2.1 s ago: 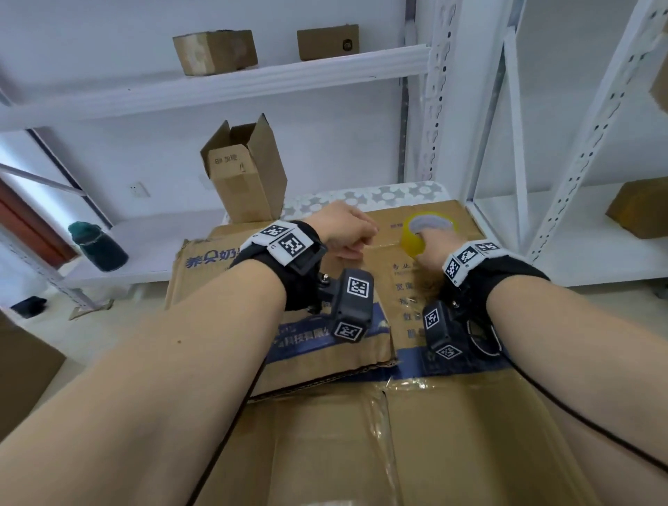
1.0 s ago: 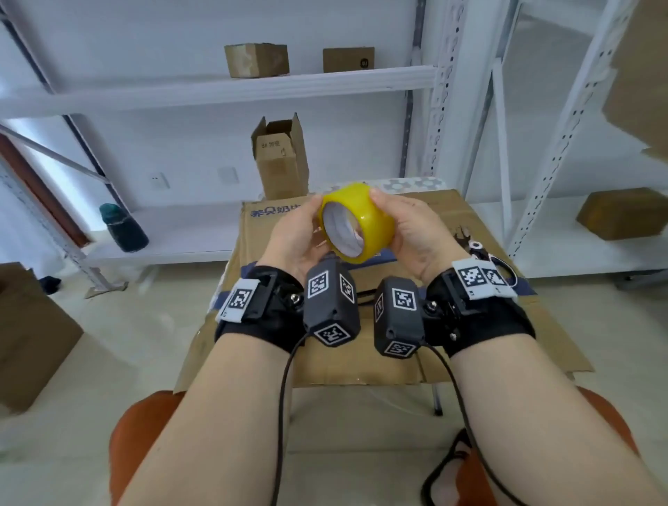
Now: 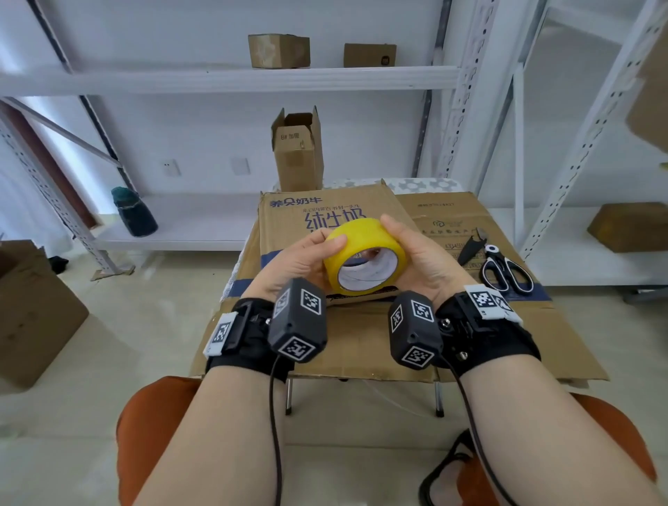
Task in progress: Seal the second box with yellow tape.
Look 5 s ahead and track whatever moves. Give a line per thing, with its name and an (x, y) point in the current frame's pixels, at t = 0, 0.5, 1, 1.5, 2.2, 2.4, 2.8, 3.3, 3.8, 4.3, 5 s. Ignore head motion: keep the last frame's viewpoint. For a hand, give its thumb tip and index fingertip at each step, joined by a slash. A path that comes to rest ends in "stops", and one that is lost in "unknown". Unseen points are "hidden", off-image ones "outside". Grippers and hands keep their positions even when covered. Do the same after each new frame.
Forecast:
yellow tape roll: (364, 257) (362, 254) (360, 254) (360, 240) (365, 244) (364, 246) (362, 248) (363, 238) stops
left hand: (359, 243)/(350, 240) (356, 228)/(350, 237) (352, 224)/(350, 241) (351, 211)/(371, 230) (367, 219)/(366, 231) (353, 228)/(356, 235) (349, 225)/(360, 236) (365, 218)/(369, 230) (330, 202)/(358, 226) (335, 206)/(361, 230) (358, 204)/(356, 220)
right hand: (378, 214)/(354, 235) (362, 233)/(358, 236) (382, 231)/(372, 235) (388, 223)/(378, 222) (361, 217)/(384, 227) (371, 233)/(379, 234) (376, 238)/(372, 238) (367, 213)/(379, 230) (376, 237)/(367, 228) (371, 241)/(371, 239) (365, 233)/(357, 236)

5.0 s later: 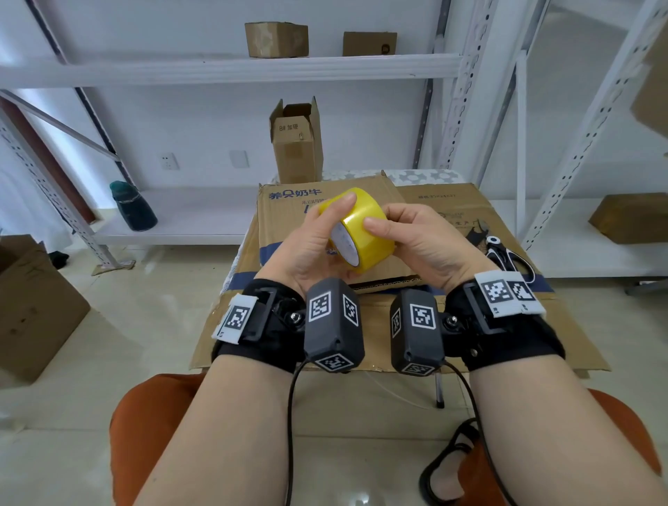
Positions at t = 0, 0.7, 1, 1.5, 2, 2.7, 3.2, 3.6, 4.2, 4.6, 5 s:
yellow tape roll: (359, 228) (342, 241) (343, 226) (340, 227) (342, 228) (344, 229) (343, 230) (342, 230) (338, 226) stops
left hand: (357, 195)/(355, 211) (351, 248)/(346, 204) (342, 197)/(347, 221) (344, 199)/(350, 221) (348, 198)/(353, 216) (348, 198)/(354, 215) (344, 196)/(351, 219) (344, 198)/(348, 218) (338, 194)/(340, 215) (340, 194)/(343, 213) (339, 190)/(340, 208)
right hand: (365, 224)/(356, 227) (350, 254)/(344, 188) (338, 233)/(347, 230) (329, 243)/(338, 231) (349, 244)/(334, 208) (352, 247)/(338, 208) (344, 246)/(342, 229) (347, 251)/(339, 232) (331, 244)/(338, 231) (342, 246)/(335, 228) (342, 239)/(337, 232)

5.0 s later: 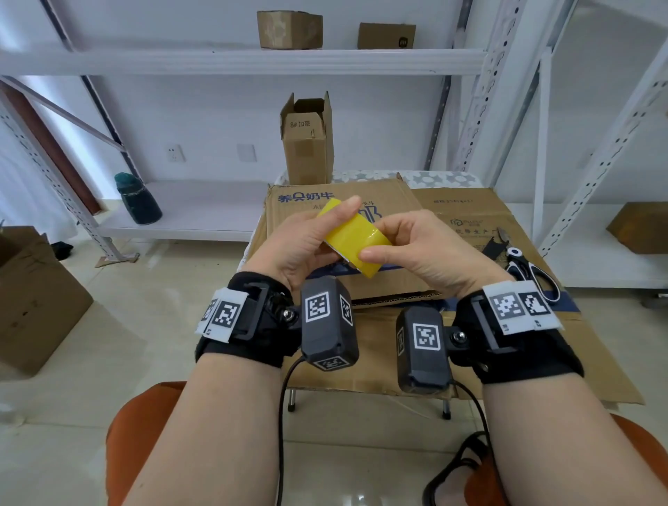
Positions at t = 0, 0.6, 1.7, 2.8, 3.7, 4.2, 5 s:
yellow tape roll: (355, 238) (367, 210) (367, 212) (389, 216) (398, 220) (393, 228) (398, 236)
left hand: (359, 201)/(357, 219) (357, 205)/(351, 189) (346, 196)/(348, 197) (361, 207)/(363, 194) (361, 217)/(368, 216) (371, 219)/(376, 216) (376, 207)/(386, 205)
right hand: (359, 255)/(354, 247) (378, 207)/(360, 205) (362, 238)/(364, 212) (370, 229)/(377, 220) (377, 234)/(387, 227) (373, 240)/(378, 234) (380, 227)/(392, 188)

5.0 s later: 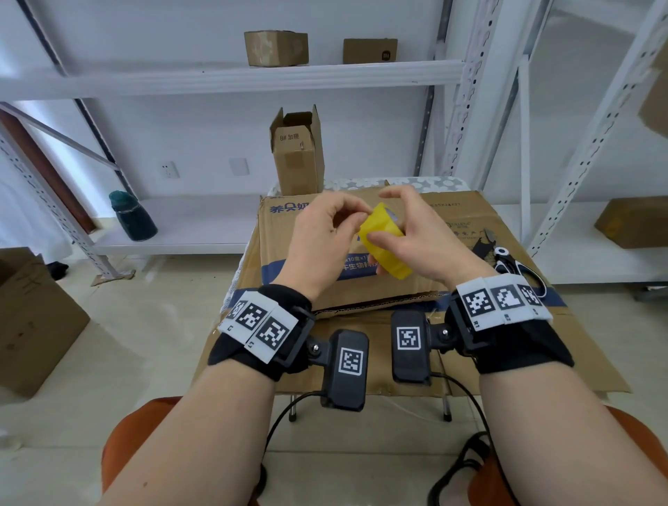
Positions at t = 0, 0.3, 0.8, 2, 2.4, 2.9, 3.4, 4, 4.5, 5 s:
yellow tape roll: (384, 240) (389, 244) (411, 245) (459, 284) (452, 270) (472, 214) (458, 170) (476, 131) (499, 146) (489, 147)
cardboard milk box with blue print: (338, 246) (338, 246) (338, 246) (351, 250) (346, 250) (352, 232) (345, 199) (347, 176) (375, 226) (372, 228)
left hand: (361, 213)/(371, 211) (348, 221)/(374, 210) (352, 208)/(354, 144) (333, 311)/(304, 248) (317, 303)/(290, 248) (314, 237)/(271, 185) (326, 204)/(272, 138) (306, 191)/(292, 121) (349, 206)/(331, 123) (401, 181)/(355, 134)
right hand: (367, 232)/(376, 194) (379, 213)/(379, 210) (403, 205)/(401, 210) (485, 248)/(479, 248) (465, 234)/(463, 231) (469, 174)/(462, 181) (449, 133)/(454, 133) (484, 72)/(475, 75) (502, 87)/(496, 91) (497, 82)/(490, 85)

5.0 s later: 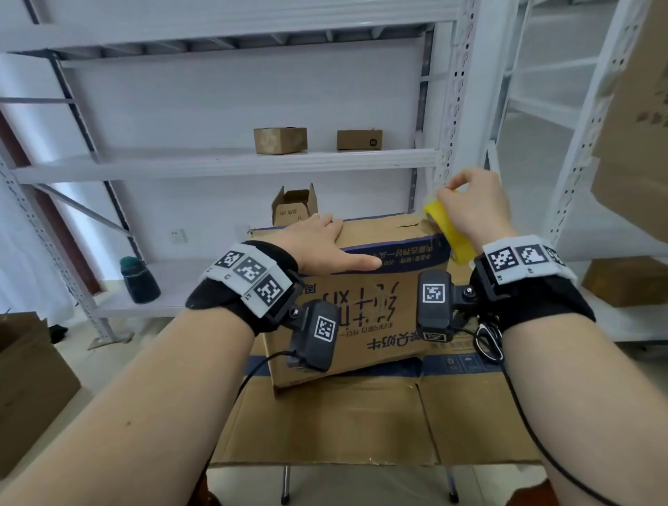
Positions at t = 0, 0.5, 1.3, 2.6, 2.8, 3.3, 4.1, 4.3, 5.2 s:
yellow tape roll: (449, 232) (453, 216) (363, 202) (385, 244) (380, 266) (366, 268) (354, 273) (347, 266) (369, 266)
cardboard milk box with blue print: (355, 299) (352, 300) (348, 299) (337, 293) (334, 301) (321, 307) (337, 302) (339, 297) (345, 286)
left hand: (376, 261)/(340, 220) (366, 275)/(351, 218) (355, 268)/(341, 220) (336, 247)/(311, 212) (338, 267)/(323, 220) (331, 238)/(321, 234) (324, 213)/(322, 221) (315, 206)/(316, 212) (311, 214)/(312, 223)
right hand: (448, 184)/(444, 185) (456, 165)/(450, 170) (318, 157)/(330, 165) (339, 208)/(348, 219) (335, 231)/(345, 239) (324, 225)/(337, 237) (319, 218)/(331, 237) (324, 235)/(327, 224) (349, 287)/(354, 265)

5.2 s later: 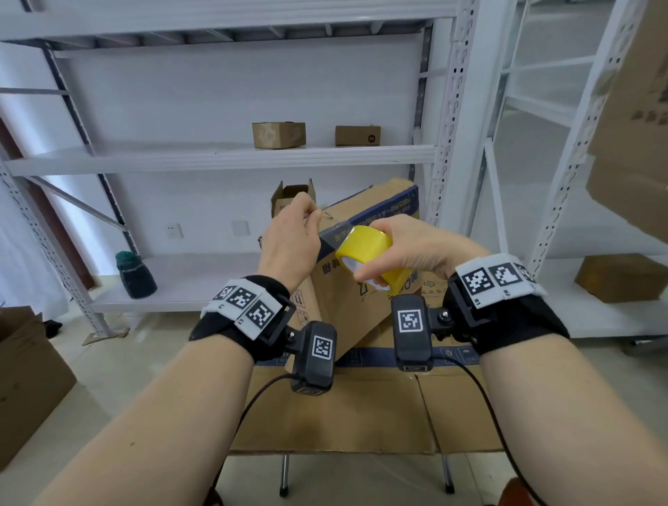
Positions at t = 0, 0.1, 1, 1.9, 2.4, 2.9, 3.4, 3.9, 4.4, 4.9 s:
yellow tape roll: (372, 258) (375, 245) (346, 194) (306, 195) (288, 188) (305, 193) (316, 222) (316, 240) (287, 235) (242, 220)
cardboard milk box with blue print: (350, 276) (349, 277) (302, 281) stops
left hand: (314, 206)/(315, 215) (316, 206)/(316, 215) (308, 209)/(312, 219) (277, 237)/(296, 244) (271, 236)/(287, 241) (271, 231)/(287, 242) (283, 246)/(293, 257) (267, 257)/(277, 266) (237, 272)/(240, 276) (222, 270)/(224, 278)
right hand: (352, 277)/(357, 256) (360, 271)/(364, 248) (371, 193)/(350, 166) (330, 180)/(298, 142) (308, 175)/(275, 145) (322, 177)/(301, 156) (345, 208)/(321, 186) (343, 219)/(324, 210) (293, 216)/(293, 215) (244, 205)/(238, 195)

